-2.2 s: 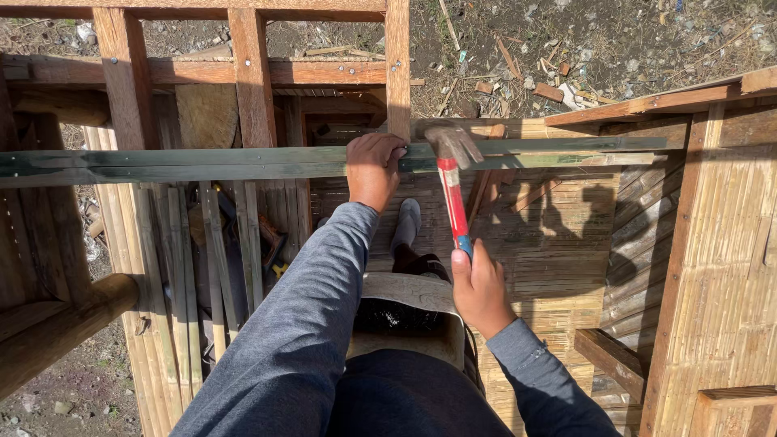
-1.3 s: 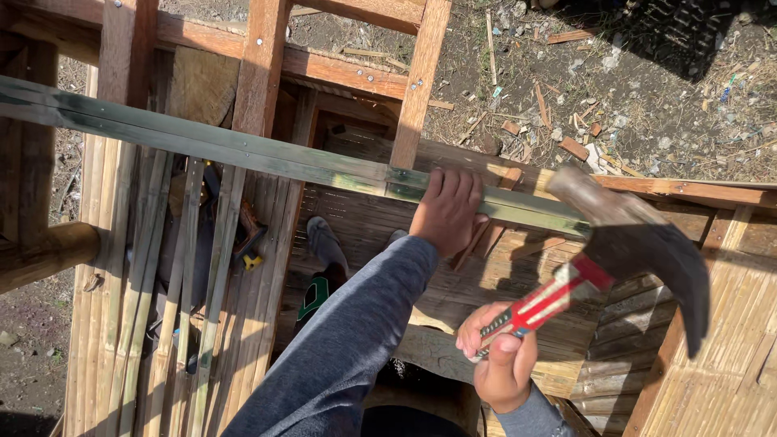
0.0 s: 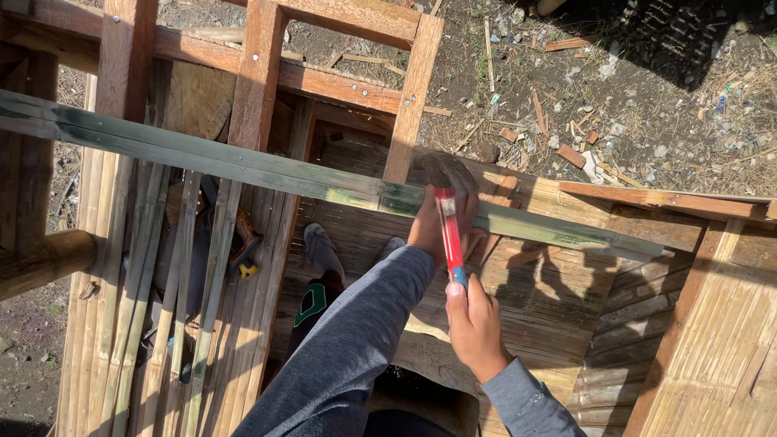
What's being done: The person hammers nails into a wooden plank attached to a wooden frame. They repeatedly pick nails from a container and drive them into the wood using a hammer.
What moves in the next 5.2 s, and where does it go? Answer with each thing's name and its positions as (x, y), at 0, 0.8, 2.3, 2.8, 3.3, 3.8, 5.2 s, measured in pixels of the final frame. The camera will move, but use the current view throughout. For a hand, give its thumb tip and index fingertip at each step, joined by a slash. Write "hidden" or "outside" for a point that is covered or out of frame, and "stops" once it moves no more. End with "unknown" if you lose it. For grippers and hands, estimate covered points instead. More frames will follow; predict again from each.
red-handled claw hammer: (448, 221) (446, 260) (260, 262) (251, 264) (239, 259) (234, 257) (221, 187)
long green bamboo slat: hidden hidden hidden hidden (144, 328) (155, 327) (61, 335)
left hand: (489, 234)/(471, 193) (461, 225)/(449, 188) (236, 298)/(233, 291) (175, 284)/(164, 279) (167, 284)/(154, 278) (176, 291)/(172, 290) (80, 370)/(66, 353)
right hand: (455, 296)/(451, 301) (444, 290)/(452, 271) (262, 277)/(281, 276) (251, 277)/(269, 278) (238, 271)/(256, 273) (232, 269)/(251, 267) (244, 201)/(234, 188)

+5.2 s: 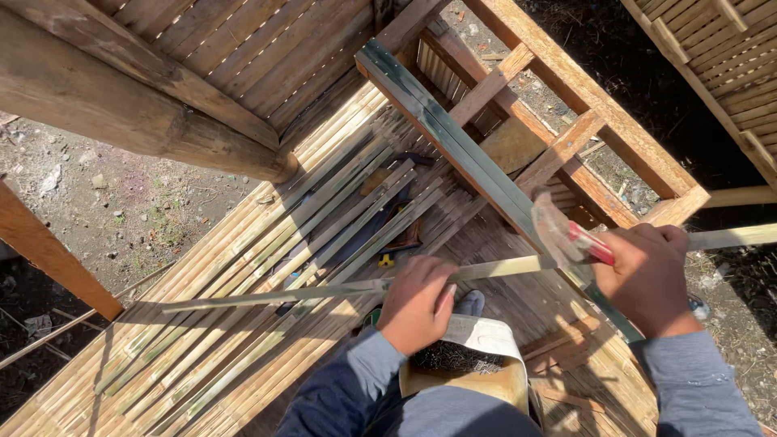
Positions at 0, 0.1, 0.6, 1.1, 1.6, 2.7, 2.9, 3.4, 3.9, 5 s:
red-handled claw hammer: (580, 239) (666, 252) outside (666, 354) (543, 179) (436, 49) (413, 60) (404, 64) (450, 96) (396, 50)
long green bamboo slat: (498, 268) (538, 269) (540, 260) (520, 238) (477, 165) (439, 128) (436, 131) (443, 137) (446, 139) (449, 145)
left hand: (456, 288)/(459, 273) (481, 347)/(483, 340) (490, 358)/(500, 345) (499, 371)/(489, 356) (421, 204)/(420, 194) (366, 61)/(364, 58) (369, 64)/(365, 58) (366, 65)/(365, 59) (367, 65)/(366, 59) (389, 72)/(344, 67)
right hand: (597, 259)/(594, 247) (662, 267)/(669, 267) (752, 425)/outside (656, 359)/(658, 362) (529, 201)/(530, 201) (430, 92)/(430, 100) (420, 104)/(418, 120) (402, 98)/(411, 108) (446, 136)/(456, 135) (410, 90)/(417, 111)

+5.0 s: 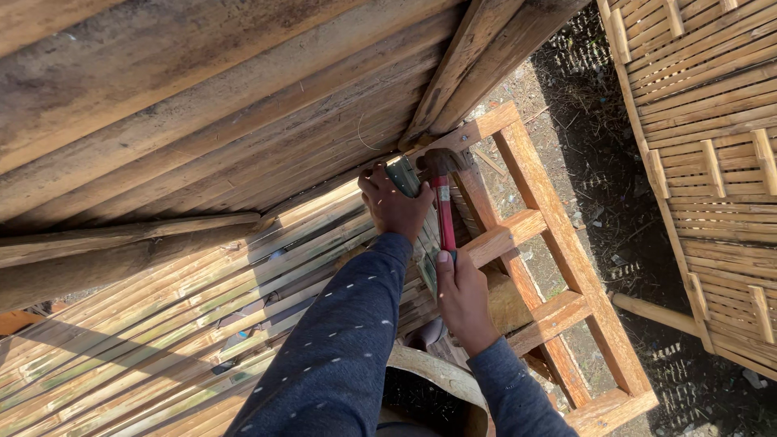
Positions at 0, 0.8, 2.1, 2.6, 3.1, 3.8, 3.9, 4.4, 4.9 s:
red-handled claw hammer: (443, 204) (440, 210) (466, 300) (490, 314) (495, 305) (499, 302) (495, 307) (476, 296) (500, 334)
long green bamboo slat: (461, 282) (475, 305) (501, 371) (502, 354) (499, 346) (510, 353) (508, 358) (505, 349) (499, 368)
left hand: (424, 190)/(376, 167) (423, 190)/(374, 169) (399, 435)/(401, 421) (450, 262)/(455, 258) (450, 256)/(456, 254) (447, 334)/(484, 287) (454, 329)/(484, 289) (446, 322)/(482, 290) (452, 312)/(478, 285)
right hand: (446, 263)/(445, 278) (435, 264)/(432, 273) (464, 349)/(468, 343) (489, 367)/(483, 363) (490, 360)/(488, 363) (486, 357)/(480, 362) (481, 355)/(477, 360) (466, 359)/(462, 357) (460, 373)/(442, 365)

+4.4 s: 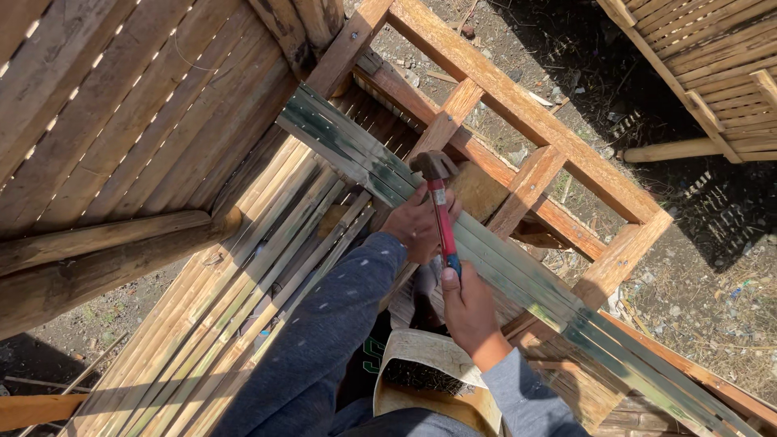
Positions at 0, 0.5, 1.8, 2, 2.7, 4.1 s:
red-handled claw hammer: (441, 212) (484, 239) (473, 294) (475, 299) (496, 302) (514, 289)
long green bamboo slat: (516, 255) (517, 276) stops
left hand: (439, 254)/(458, 205) (440, 242)/(451, 202) (400, 389)/(415, 376) (396, 398)/(404, 395) (447, 383)/(455, 376) (436, 413)/(440, 402)
right hand: (453, 279)/(455, 280) (454, 296)/(441, 296) (469, 343)/(473, 347) (475, 348)/(481, 349) (491, 355)/(497, 362) (505, 347)/(501, 352)

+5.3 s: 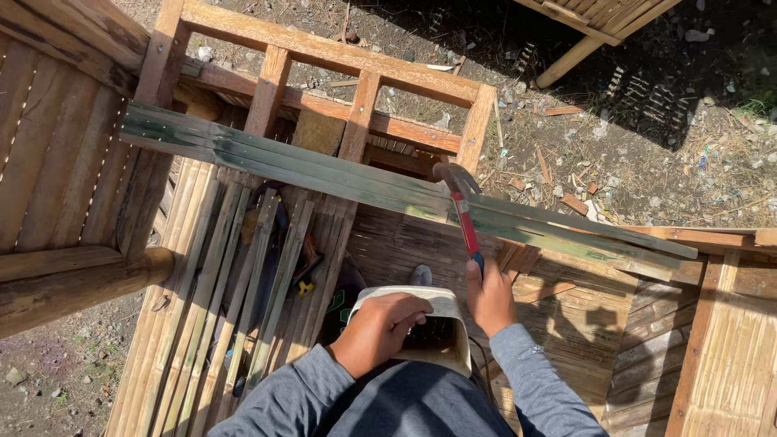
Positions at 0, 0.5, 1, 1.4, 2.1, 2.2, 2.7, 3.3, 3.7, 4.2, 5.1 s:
red-handled claw hammer: (464, 216) (491, 236) (500, 233) (511, 240) (515, 222) (641, 303) (492, 234) (483, 246) (459, 258) (387, 266) (307, 289)
long green bamboo slat: (415, 185) (397, 171) (393, 173) (391, 189) (397, 175) (394, 185) (388, 184) (374, 189) (350, 184) (397, 185) (397, 185)
left hand: (414, 316)/(424, 307) (458, 184)/(461, 178) (455, 184)/(457, 179) (489, 236)/(488, 206) (522, 230)/(526, 208) (525, 227)/(527, 208) (520, 231)/(522, 213) (502, 228)/(504, 208) (479, 213)/(488, 189) (333, 301)/(330, 293) (230, 290)/(224, 286)
right hand: (469, 260)/(473, 264) (501, 282)/(506, 290) (503, 274)/(507, 279) (512, 282)/(508, 293) (526, 280)/(519, 289) (565, 296)/(543, 291) (508, 284)/(509, 289) (496, 275)/(503, 277) (471, 285)/(481, 287) (398, 283)/(410, 281) (316, 300)/(330, 299)

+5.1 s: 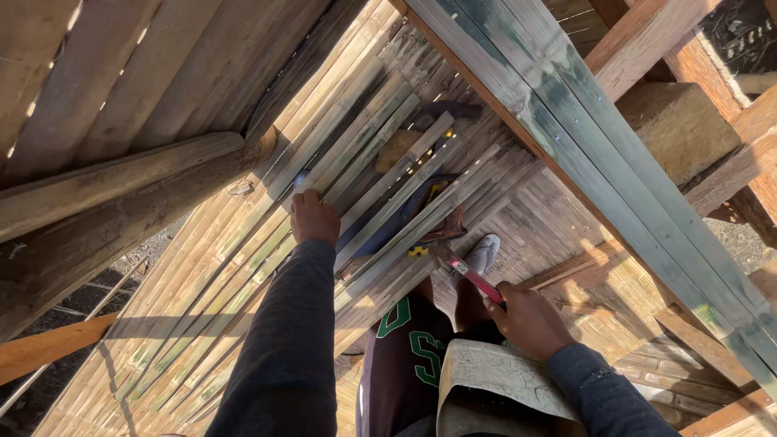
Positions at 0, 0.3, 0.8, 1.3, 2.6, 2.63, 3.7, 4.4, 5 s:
red-handled claw hammer: (469, 273) (466, 267) (478, 265) (484, 265) (435, 273) (422, 277) outside (776, 307) outside
long green bamboo slat: (318, 249) (318, 249) (318, 249) (318, 249) (306, 245) (315, 246) (589, 252) (556, 194) (640, 241)
left hand: (327, 202)/(320, 193) (362, 252)/(346, 233) (388, 254)/(371, 234) (377, 250)/(374, 236) (320, 240)/(321, 224) (325, 250)/(327, 232) outside/(659, 412) (658, 428)/(654, 409) outside
right hand: (486, 301)/(498, 302) (487, 300)/(498, 300) (493, 296)/(502, 295) (495, 295)/(507, 297) (478, 300)/(471, 267) (473, 305)/(464, 269) outside (767, 334)/(771, 329) outside

